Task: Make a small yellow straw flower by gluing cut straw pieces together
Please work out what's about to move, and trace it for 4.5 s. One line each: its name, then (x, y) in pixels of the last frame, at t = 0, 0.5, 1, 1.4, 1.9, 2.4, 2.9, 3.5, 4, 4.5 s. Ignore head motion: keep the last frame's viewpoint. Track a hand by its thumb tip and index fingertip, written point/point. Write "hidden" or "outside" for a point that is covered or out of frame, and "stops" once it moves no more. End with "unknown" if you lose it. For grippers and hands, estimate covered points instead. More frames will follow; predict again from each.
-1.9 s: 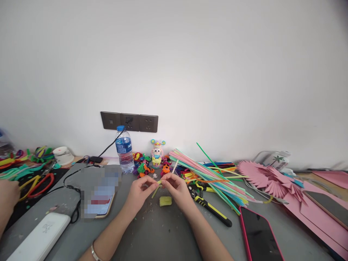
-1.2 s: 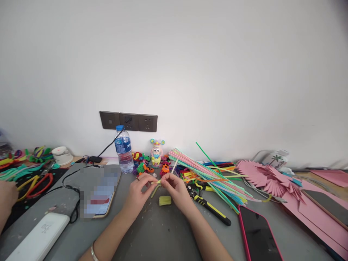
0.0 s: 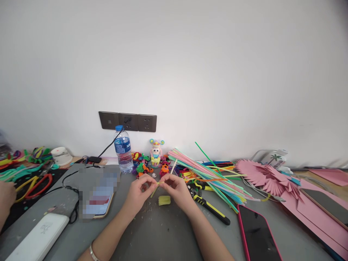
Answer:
bundle of short yellow straw pieces: (165, 200) (165, 200) (165, 200) (165, 200) (165, 200) (161, 188) (158, 184) (156, 183) (161, 198) (162, 198)
single short yellow straw piece: (159, 183) (158, 183) (159, 185) (158, 186) (166, 174) (166, 177) (162, 181) (163, 182) (165, 179) (161, 183)
left hand: (157, 183)/(156, 187) (157, 183)/(155, 188) (156, 184)/(156, 187) (157, 184)/(157, 187) (163, 206)/(164, 195) (160, 192)/(160, 185) (156, 181)/(155, 174) (155, 180)/(154, 176) (162, 195)/(163, 191) (161, 187)/(160, 190)
right hand: (159, 183)/(160, 185) (161, 182)/(160, 185) (159, 184)/(158, 185) (158, 186)/(158, 185) (166, 176)/(168, 177) (165, 179)/(166, 181) (161, 183)/(162, 185) (162, 181)/(164, 184) (164, 179)/(166, 183) (160, 185)/(163, 189)

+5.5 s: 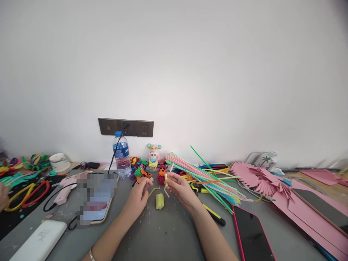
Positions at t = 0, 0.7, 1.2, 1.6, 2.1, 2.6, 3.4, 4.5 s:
bundle of short yellow straw pieces: (160, 201) (160, 201) (160, 201) (160, 201) (159, 200) (155, 182) (155, 182) (152, 182)
single short yellow straw piece: (166, 179) (166, 179) (166, 179) (165, 180) (163, 182) (163, 179) (159, 183) (156, 184)
left hand: (149, 188)/(154, 190) (159, 198)/(159, 203) (144, 180)/(144, 188) (146, 182)/(148, 184) (160, 207)/(162, 194) (152, 182)/(154, 179) (152, 181)/(156, 177) (152, 183)/(150, 172)
right hand: (166, 180)/(166, 176) (166, 179)/(164, 175) (166, 178)/(164, 174) (165, 177)/(165, 175) (165, 177)/(165, 177) (168, 176)/(167, 178) (163, 179)/(163, 181) (159, 182)/(160, 183)

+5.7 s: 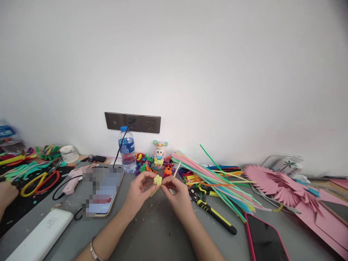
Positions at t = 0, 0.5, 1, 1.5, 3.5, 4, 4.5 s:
single short yellow straw piece: (160, 183) (164, 185) (163, 186) (163, 191) (164, 196) (164, 196) hidden
pink hot glue gun: (73, 181) (73, 181) (73, 181) (73, 181) (78, 170) (77, 165) (154, 172)
left hand: (158, 185)/(155, 178) (157, 182)/(155, 174) (156, 181)/(154, 174) (153, 179)/(150, 170) unknown
right hand: (161, 185)/(161, 185) (164, 180)/(166, 182) (164, 180)/(166, 184) (165, 188)/(165, 191) (61, 184)/(60, 180) (66, 180)/(66, 175) (140, 183)/(142, 188)

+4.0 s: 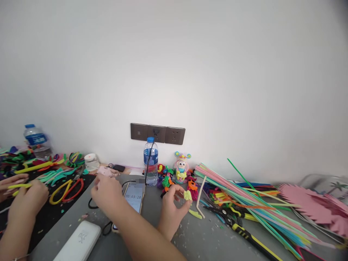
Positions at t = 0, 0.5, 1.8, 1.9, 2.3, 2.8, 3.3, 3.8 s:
bundle of short yellow straw pieces: (188, 196) hidden (173, 182) stops
pink hot glue gun: (105, 173) (195, 187) (202, 198) (202, 198) (204, 196) (204, 195) (203, 197) (202, 199)
left hand: (190, 200)/(185, 196) (190, 193)/(181, 187) (178, 185)/(169, 181) (177, 185)/(169, 181) (175, 184)/(168, 181) (175, 184)/(168, 180) (179, 184)/(171, 182) (176, 185)/(171, 182)
right hand: (96, 188)/(94, 183) (190, 200)/(186, 206) (203, 200)/(192, 209) (204, 199)/(191, 208) (204, 198)/(192, 207) (205, 197)/(194, 207) (204, 202)/(194, 212) (204, 203)/(194, 213)

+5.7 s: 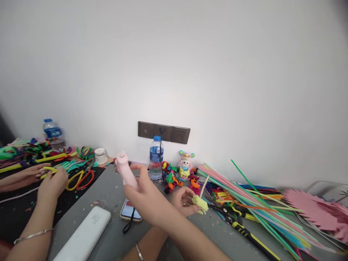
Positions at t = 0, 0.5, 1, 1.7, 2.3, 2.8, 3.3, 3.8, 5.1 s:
bundle of short yellow straw pieces: hidden hidden hidden (186, 186) (192, 194) (193, 197) (193, 197) (194, 199) (196, 199)
single short yellow straw piece: (200, 212) (200, 212) (198, 210) (195, 206) (202, 193) (199, 198) stops
pink hot glue gun: (125, 171) (107, 180) (111, 185) stops
right hand: (125, 190)/(128, 173) (104, 198)/(113, 171) (187, 207)/(180, 208) (201, 210)/(200, 211) (206, 194)/(204, 200) (202, 198)/(201, 204) (202, 200)/(201, 205) (203, 201)/(201, 204) (203, 201)/(201, 201)

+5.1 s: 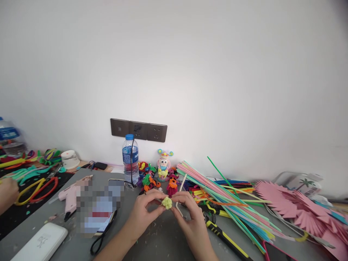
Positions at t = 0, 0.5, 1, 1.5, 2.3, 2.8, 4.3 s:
bundle of short yellow straw pieces: (167, 203) (168, 202) (168, 204) (168, 204) (162, 196) (162, 198) (166, 202)
left hand: (165, 206)/(169, 199) (165, 207)/(169, 199) (165, 206)/(168, 203) (165, 207)/(170, 201) (161, 199)/(160, 194) (162, 200)/(158, 198) (165, 203)/(163, 199)
right hand: (174, 205)/(172, 205) (174, 206)/(173, 205) (173, 206)/(173, 211) (174, 206)/(172, 211) (191, 192)/(184, 191) (190, 193)/(181, 195) (182, 195)/(184, 203)

